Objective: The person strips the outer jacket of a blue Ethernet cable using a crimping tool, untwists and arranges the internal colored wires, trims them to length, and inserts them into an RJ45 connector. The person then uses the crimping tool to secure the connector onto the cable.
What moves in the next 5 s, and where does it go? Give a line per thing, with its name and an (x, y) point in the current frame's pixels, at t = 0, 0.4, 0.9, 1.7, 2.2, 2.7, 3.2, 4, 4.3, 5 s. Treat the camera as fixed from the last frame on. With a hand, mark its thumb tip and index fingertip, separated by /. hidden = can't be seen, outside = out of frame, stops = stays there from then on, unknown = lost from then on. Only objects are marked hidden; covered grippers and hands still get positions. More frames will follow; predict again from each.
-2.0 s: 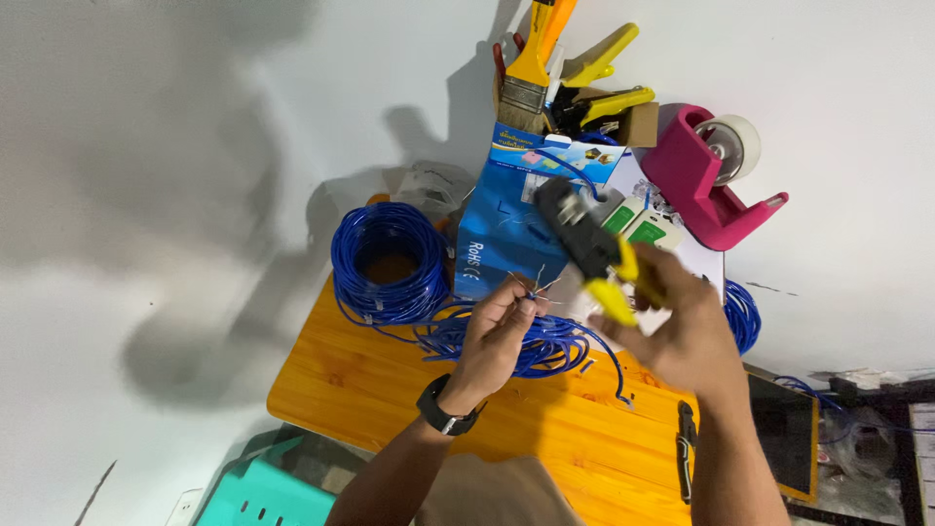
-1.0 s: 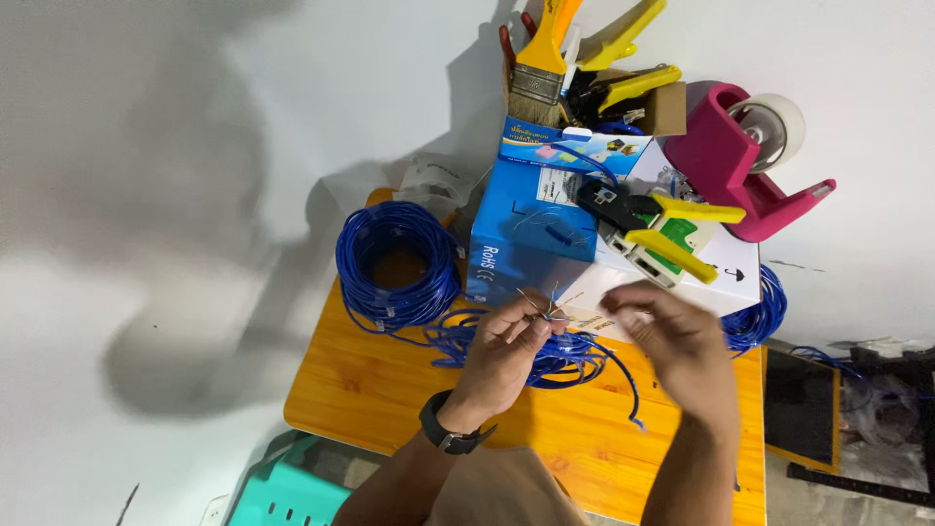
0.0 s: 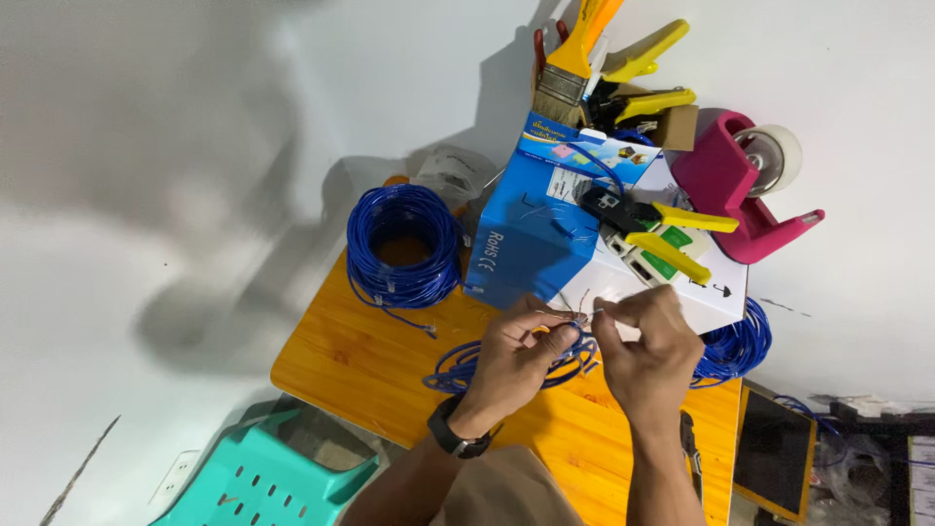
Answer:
loosely coiled blue Ethernet cable: (519, 361) (545, 363) (551, 371) (543, 362) (496, 352) (549, 357) (548, 364) (559, 378) stops
left hand: (573, 331)/(580, 324) (575, 328)/(583, 319) (583, 332)/(593, 328) (571, 312)/(578, 308) (565, 313)/(572, 305) (565, 311)/(572, 313) (566, 313)/(573, 311) (573, 314)/(585, 316) (574, 313)/(586, 316) (586, 320)/(592, 324)
right hand: (603, 311)/(614, 314) (620, 325)/(618, 308) (623, 335)/(614, 330) (591, 338)/(598, 329) (579, 344)/(582, 337) (619, 303)/(602, 300) (614, 330)/(599, 320) (608, 326)/(618, 299) (604, 322)/(604, 301) (621, 306)/(636, 313)

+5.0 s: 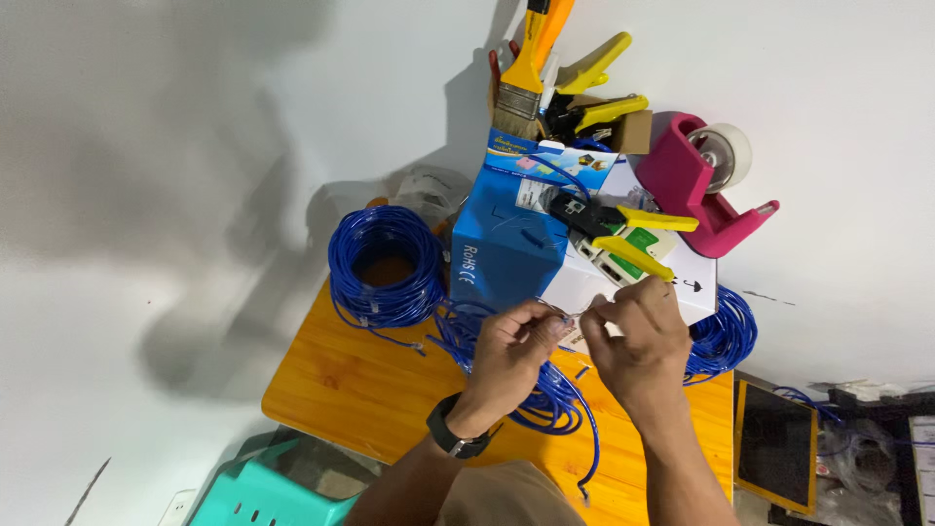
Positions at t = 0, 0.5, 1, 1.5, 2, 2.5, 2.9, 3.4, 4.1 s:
right hand: (592, 306)/(605, 311) (589, 325)/(586, 311) (596, 322)/(586, 314) (585, 336)/(579, 319) (595, 329)/(577, 324) (590, 341)/(582, 332) (589, 338)/(576, 328) (604, 309)/(592, 313) (597, 325)/(577, 323)

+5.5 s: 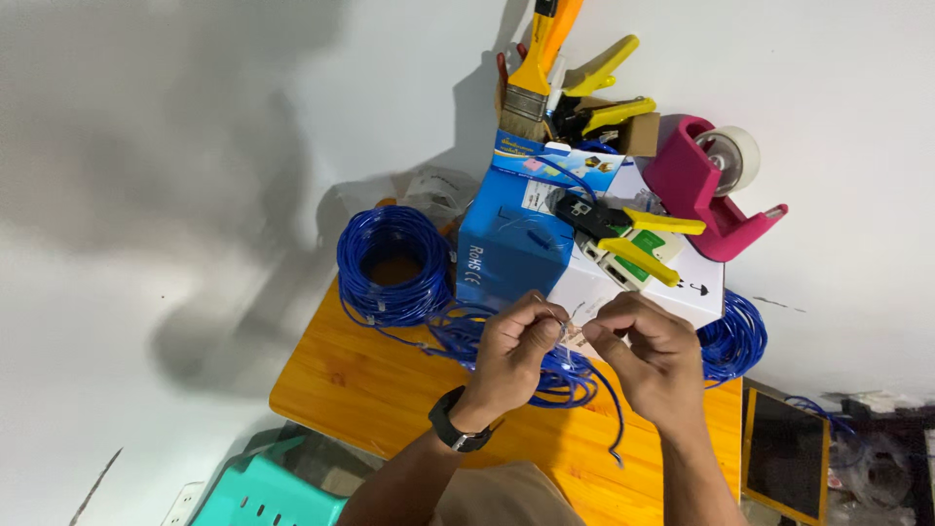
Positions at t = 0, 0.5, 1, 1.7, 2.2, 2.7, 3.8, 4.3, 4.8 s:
loosely coiled blue Ethernet cable: (538, 368) (553, 379) (540, 376) (547, 384) (551, 391) (525, 380) (508, 405) (504, 346) (528, 337)
left hand: (559, 322)/(567, 330) (569, 338)/(569, 334) (560, 315)/(565, 305) (567, 321)/(573, 315) (570, 324)/(580, 319) (565, 321)/(564, 320) (556, 313)/(566, 321) (555, 308)/(563, 315) (548, 303)/(561, 312)
right hand: (591, 335)/(596, 333) (598, 311)/(581, 306) (587, 329)/(595, 325) (608, 316)/(605, 294) (605, 307)/(599, 297) (602, 325)/(600, 321) (585, 321)/(574, 309) (579, 350)/(574, 348) (564, 333)/(570, 309)

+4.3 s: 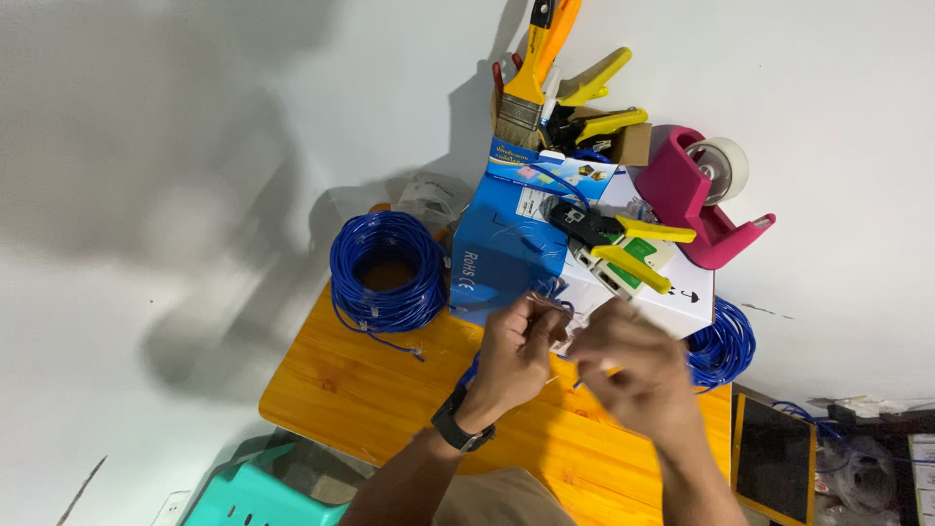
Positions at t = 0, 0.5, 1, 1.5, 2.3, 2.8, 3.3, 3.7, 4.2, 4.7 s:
loosely coiled blue Ethernet cable: (504, 351) (528, 342) (542, 338) (540, 360) (598, 441) (659, 456) (669, 458) (638, 448) (645, 469) (557, 445)
left hand: (556, 313)/(563, 320) (549, 309)/(561, 318) (540, 302)/(551, 313) (547, 323)/(555, 322) (598, 373)/(597, 366) (660, 401)/(648, 392) (676, 411)/(662, 400) (662, 402)/(647, 391) (637, 398)/(635, 395) (599, 375)/(590, 376)
right hand: (580, 357)/(575, 354) (565, 339)/(571, 315) (584, 324)/(579, 316) (579, 338)/(576, 328) (626, 395)/(624, 372) (693, 428)/(692, 404) (749, 438)/(713, 418) (695, 429)/(691, 404) (673, 416)/(674, 398) (633, 391)/(639, 385)

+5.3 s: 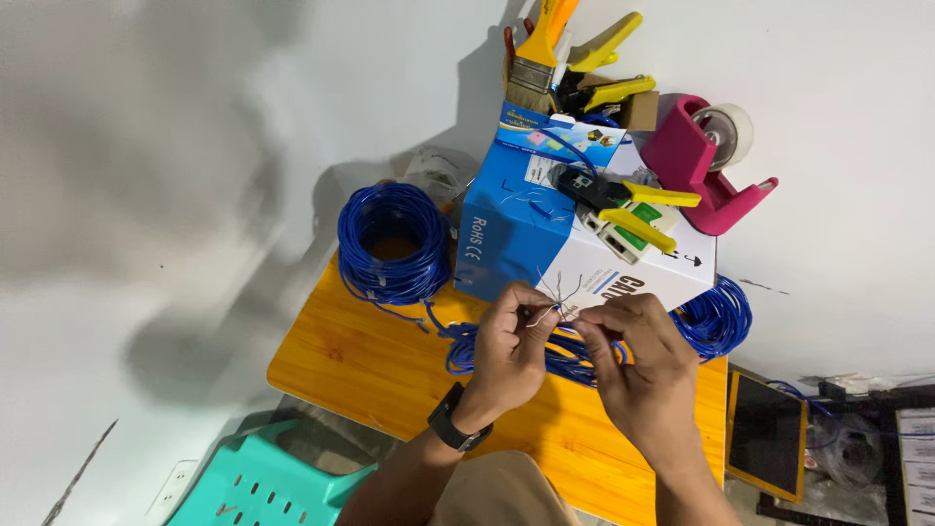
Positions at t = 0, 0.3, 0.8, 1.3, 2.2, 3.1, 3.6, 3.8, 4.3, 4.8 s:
left hand: (554, 312)/(550, 311) (543, 322)/(538, 320) (554, 342)/(545, 334) (557, 345)/(553, 339) (553, 331)/(548, 328) (556, 335)/(550, 330) (550, 329)/(548, 325) (549, 323)/(545, 322) (556, 334)/(559, 334) (562, 338)/(563, 335)
right hand: (580, 326)/(587, 312) (578, 323)/(586, 320) (563, 313)/(559, 299) (560, 316)/(552, 319) (569, 315)/(568, 322) (579, 307)/(573, 305) (584, 308)/(579, 308) (580, 312)/(577, 313) (568, 310)/(563, 308) (559, 323)/(559, 307)

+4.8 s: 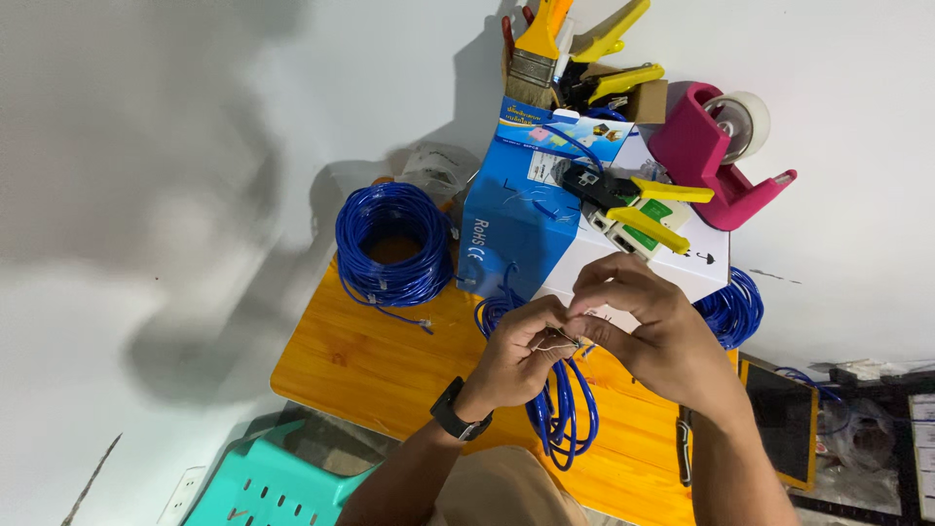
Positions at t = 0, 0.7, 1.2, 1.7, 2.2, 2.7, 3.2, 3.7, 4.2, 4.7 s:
loosely coiled blue Ethernet cable: (552, 380) (544, 374) (555, 374) (566, 376) (574, 372) (570, 376) (559, 370) (564, 398) (560, 396) (573, 377)
left hand: (574, 343)/(575, 339) (563, 321)/(568, 327) (568, 334)/(564, 334) (571, 335)/(568, 339) (570, 333)/(571, 338) (556, 310)/(562, 317) (565, 320)/(565, 323) (572, 348)/(572, 354) (575, 334)/(578, 337) (574, 317)/(582, 319)
right hand: (571, 330)/(571, 313) (572, 328)/(579, 321) (576, 331)/(581, 325) (568, 335)/(570, 327) (579, 327)/(575, 324) (587, 312)/(585, 322) (573, 314)/(566, 293) (583, 297)/(582, 305) (581, 327)/(579, 310) (589, 316)/(586, 303)

